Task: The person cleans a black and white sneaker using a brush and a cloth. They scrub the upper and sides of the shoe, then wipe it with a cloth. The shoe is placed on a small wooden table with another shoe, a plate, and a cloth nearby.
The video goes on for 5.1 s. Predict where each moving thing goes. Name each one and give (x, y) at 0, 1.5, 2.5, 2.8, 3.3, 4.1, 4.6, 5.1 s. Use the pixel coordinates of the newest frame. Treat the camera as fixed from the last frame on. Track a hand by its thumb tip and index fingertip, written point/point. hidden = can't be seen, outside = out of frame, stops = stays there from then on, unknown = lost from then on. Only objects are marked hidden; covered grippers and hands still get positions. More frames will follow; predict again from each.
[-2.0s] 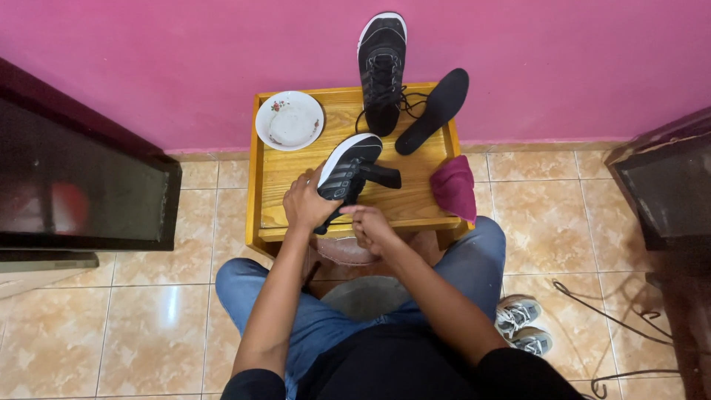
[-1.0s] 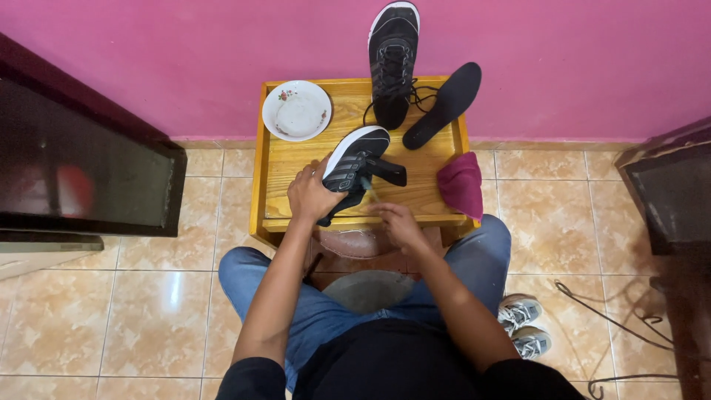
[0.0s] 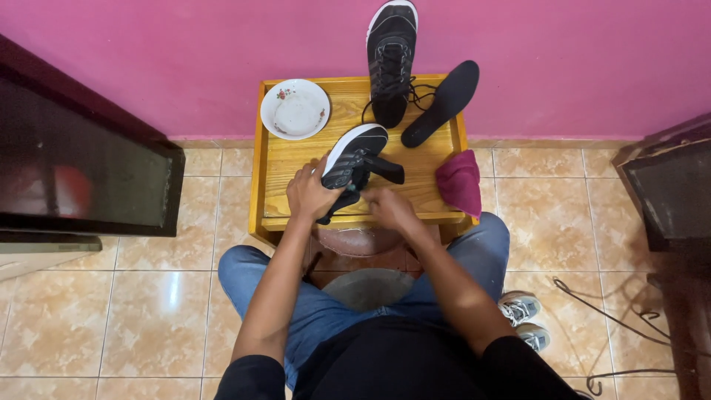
teal toothbrush: (359, 192) (366, 175) (339, 212) (349, 186) (355, 191) (344, 208) (340, 212) (355, 194)
left hand: (350, 183)/(328, 156) (348, 184)/(322, 155) (341, 171)/(323, 158) (342, 174)/(322, 158) (346, 180)/(323, 159) stops
right hand: (370, 202)/(362, 198) (375, 190)/(369, 181) (347, 216)/(339, 213) (354, 203)/(352, 202) (369, 201)/(363, 201) (358, 218)/(356, 222) (351, 224)/(353, 228) (364, 202)/(360, 203)

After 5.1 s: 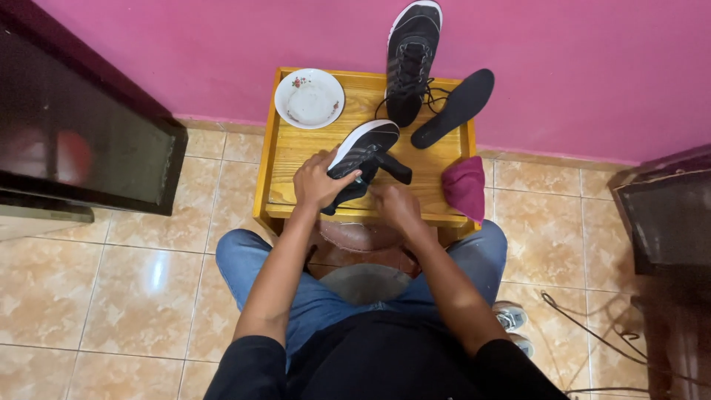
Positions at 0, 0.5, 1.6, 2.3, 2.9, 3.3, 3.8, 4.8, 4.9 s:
teal toothbrush: (366, 187) (357, 194) (348, 192) (373, 183) (357, 192) (370, 184) (375, 185) (357, 198) (356, 197)
right hand: (374, 195)/(370, 196) (370, 207)/(364, 204) (361, 199)/(360, 203) (386, 182)/(392, 184) (368, 202)/(369, 204) (381, 196)/(382, 193) (389, 195)/(390, 199) (358, 203)/(360, 207) (362, 203)/(354, 206)

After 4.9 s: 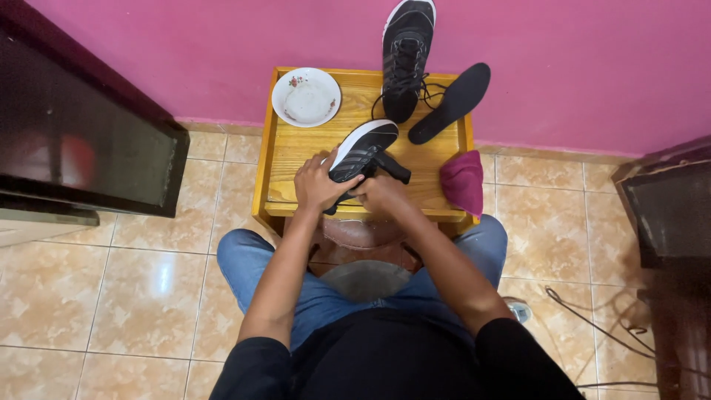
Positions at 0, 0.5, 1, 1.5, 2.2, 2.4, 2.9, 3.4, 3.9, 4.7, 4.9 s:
teal toothbrush: (353, 193) (381, 186) (358, 195) (367, 191) (348, 206) (355, 188) (362, 190) (365, 193) (344, 199) (358, 212) (363, 192)
left hand: (363, 179)/(337, 148) (361, 177)/(336, 147) (358, 171)/(334, 145) (356, 169)/(332, 143) (355, 167)/(332, 144) (355, 168)/(332, 143) (358, 172)/(334, 143) stops
right hand: (359, 198)/(352, 202) (395, 199)/(397, 198) (371, 211)/(370, 211) (379, 213)/(370, 205) (362, 221)/(357, 219) (369, 205)/(360, 193) (374, 201)/(368, 193) (381, 200)/(372, 195) (356, 206)/(343, 201) (365, 214)/(360, 211) (377, 198)/(370, 191)

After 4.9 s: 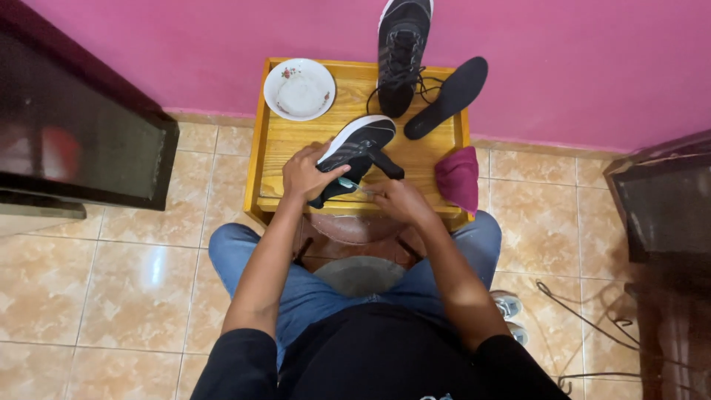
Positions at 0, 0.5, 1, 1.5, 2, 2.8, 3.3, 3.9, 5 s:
teal toothbrush: (359, 188) (353, 218) (378, 211) (379, 202) (360, 196) (357, 197) (364, 191) (359, 200) (341, 195)
left hand: (350, 171)/(331, 140) (358, 183)/(337, 146) (355, 178)/(333, 144) (360, 186)/(338, 148) (353, 179)/(336, 150) (356, 183)/(336, 150) (354, 182)/(335, 149) stops
right hand: (373, 194)/(366, 187) (372, 213)/(362, 212) (400, 216)/(390, 210) (396, 218)/(390, 207) (367, 214)/(361, 205) (366, 205)/(364, 206) (378, 197)/(383, 201) (369, 214)/(364, 210) (351, 201)/(344, 203)

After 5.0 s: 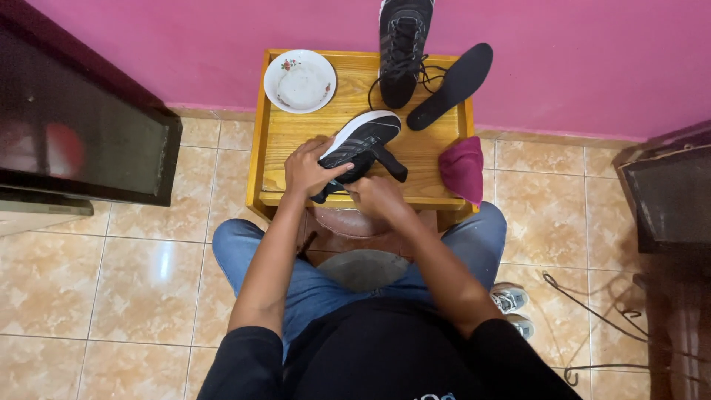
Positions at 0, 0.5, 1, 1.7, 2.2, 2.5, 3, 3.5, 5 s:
teal toothbrush: (341, 187) (369, 185) (351, 182) (356, 188) (369, 191) (354, 184) (352, 199) (341, 184) (351, 168)
left hand: (352, 168)/(334, 137) (349, 165)/(331, 134) (354, 169)/(334, 136) (353, 168)/(335, 136) (350, 168)/(332, 136) (350, 163)/(335, 136) (350, 165)/(336, 138) (344, 162)/(329, 136) (326, 171)/(312, 147)
right hand: (351, 193)/(344, 194) (379, 191)/(382, 197) (360, 188)/(355, 189) (370, 194)/(366, 196) (384, 192)/(378, 192) (367, 190)/(363, 191) (365, 198)/(355, 199) (349, 189)/(342, 192) (362, 179)/(355, 173)

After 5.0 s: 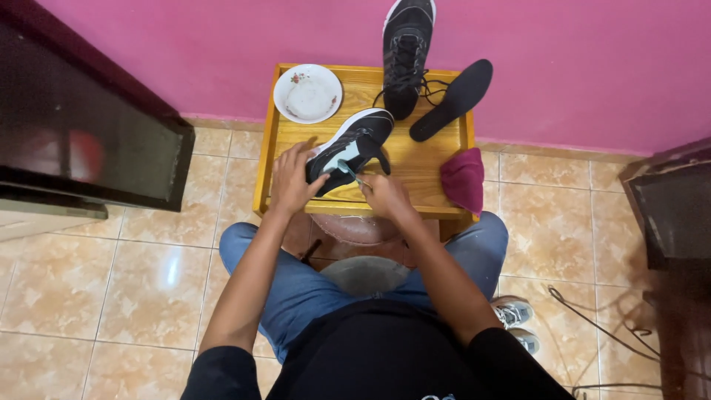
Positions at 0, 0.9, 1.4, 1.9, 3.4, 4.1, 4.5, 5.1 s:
teal toothbrush: (352, 174) (352, 173) (352, 174) (364, 195) (358, 182) (350, 213) (354, 143) (324, 109)
left hand: (329, 177)/(316, 154) (322, 178)/(318, 177) (245, 182)/(210, 155) (355, 196)/(329, 140) (356, 172)/(331, 140) (361, 185)/(330, 143) stops
right hand: (362, 185)/(356, 179) (363, 186)/(354, 179) (363, 188)/(354, 180) (365, 199)/(358, 193) (365, 197)/(362, 201) (374, 228)/(360, 215) (373, 164)/(361, 145) (335, 116)/(335, 113)

